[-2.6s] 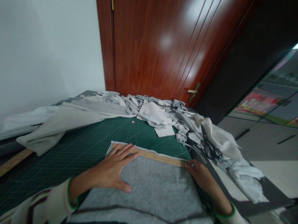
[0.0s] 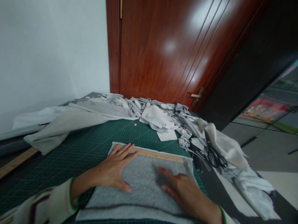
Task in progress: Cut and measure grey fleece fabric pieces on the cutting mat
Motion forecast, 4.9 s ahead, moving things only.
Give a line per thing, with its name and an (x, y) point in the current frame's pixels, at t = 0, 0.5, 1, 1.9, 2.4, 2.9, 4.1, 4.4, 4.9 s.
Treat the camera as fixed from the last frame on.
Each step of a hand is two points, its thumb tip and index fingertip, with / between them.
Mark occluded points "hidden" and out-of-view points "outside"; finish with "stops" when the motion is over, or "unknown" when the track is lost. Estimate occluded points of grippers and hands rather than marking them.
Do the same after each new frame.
short wooden ruler: (149, 154) (149, 154) (149, 154) (148, 154) (148, 154) (142, 153) stops
left hand: (130, 195)/(137, 154) (129, 193)/(137, 153) (129, 192)/(137, 153) (133, 175)/(138, 155) stops
right hand: (165, 187)/(159, 170) (189, 177)/(186, 166) (193, 167)/(190, 166) (143, 155)/(141, 153) (143, 156)/(142, 153) (138, 155)/(134, 149) (130, 148)/(122, 144) (131, 150)/(123, 146) (134, 145)/(131, 147)

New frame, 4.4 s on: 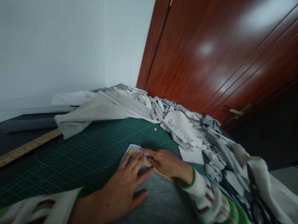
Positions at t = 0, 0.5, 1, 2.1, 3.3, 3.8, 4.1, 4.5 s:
pink tailor's chalk: hidden (156, 151) (152, 151) (140, 149) (137, 150) (146, 154) hidden hidden
right hand: (148, 160)/(140, 151) (153, 155)/(149, 157) (150, 150)/(146, 148) (138, 149)/(136, 156) (137, 150)/(138, 156) (147, 154)/(148, 159) (152, 158)/(153, 162) (158, 160)/(158, 165)

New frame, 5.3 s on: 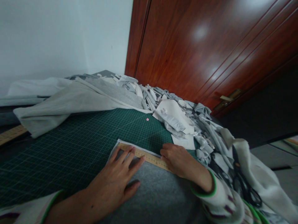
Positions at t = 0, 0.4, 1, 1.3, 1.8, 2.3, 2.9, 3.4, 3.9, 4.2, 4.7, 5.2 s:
grey fleece fabric piece: (154, 194) (154, 194) (154, 194) (154, 194) (154, 194) (154, 194) (154, 194) (154, 194) (154, 194) (154, 194) (154, 194) (152, 211)
short wooden ruler: (153, 160) (153, 160) (153, 160) (153, 160) (153, 160) (153, 160) (153, 160) (153, 160) (153, 160) (153, 160) (154, 167) (152, 188)
pink tailor's chalk: hidden hidden hidden hidden hidden hidden hidden (210, 179) hidden hidden hidden (209, 164)
left hand: (135, 181)/(144, 160) (141, 179)/(144, 160) (136, 176)/(145, 157) (137, 176)/(145, 158) (140, 179)/(145, 158) (138, 176)/(145, 158) (137, 175)/(145, 158) (137, 176)/(146, 158) (137, 175)/(145, 158) (135, 174)/(145, 157) (142, 173)/(145, 164) (137, 191)/(138, 179)
right hand: (163, 157)/(164, 161) (167, 158)/(167, 162) (177, 161)/(176, 164) (182, 163)/(181, 166) (190, 166)/(189, 168) (197, 168)/(195, 170) (207, 173)/(204, 175) (212, 178)/(210, 179) (221, 182)/(218, 185) (224, 180)/(225, 187) (225, 168)/(225, 176) (208, 163)/(209, 169)

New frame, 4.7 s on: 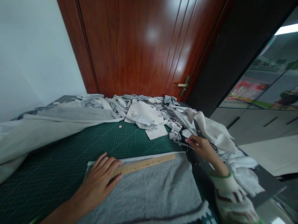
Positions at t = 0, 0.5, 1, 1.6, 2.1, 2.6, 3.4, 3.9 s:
grey fleece fabric piece: (143, 192) (143, 202) (143, 205) (142, 203) (140, 197) (141, 195) (138, 194) (138, 197)
short wooden ruler: (135, 166) (138, 184) (138, 205) (143, 219) (145, 215) (148, 205) (129, 174) (138, 175)
pink tailor's chalk: hidden (175, 142) (155, 141) (155, 145) stops
left hand: (122, 175)/(123, 168) (123, 193)/(121, 182) (118, 215)/(117, 194) (121, 217)/(120, 206) (122, 219)/(122, 204) (122, 213)/(123, 200) (106, 175)/(116, 170) (102, 179)/(114, 173)
right hand: (186, 140)/(190, 145) (174, 142)/(178, 146) (153, 146)/(156, 145) (157, 169)/(157, 172) (146, 173)/(145, 169) (141, 168)/(143, 161) (138, 160)/(146, 163) (141, 160)/(147, 160)

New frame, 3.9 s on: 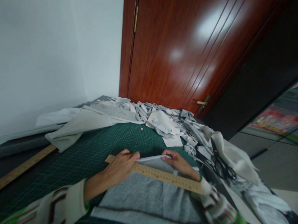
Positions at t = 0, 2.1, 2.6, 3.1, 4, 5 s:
grey fleece fabric piece: (151, 192) (188, 182) (201, 183) (143, 163) (148, 187) (148, 197)
short wooden ruler: (153, 173) hidden hidden (154, 24) (169, 133) (154, 170)
right hand: (162, 158)/(164, 161) (243, 168)/(244, 188) (255, 206)/(248, 220) outside (174, 222)/outside unknown

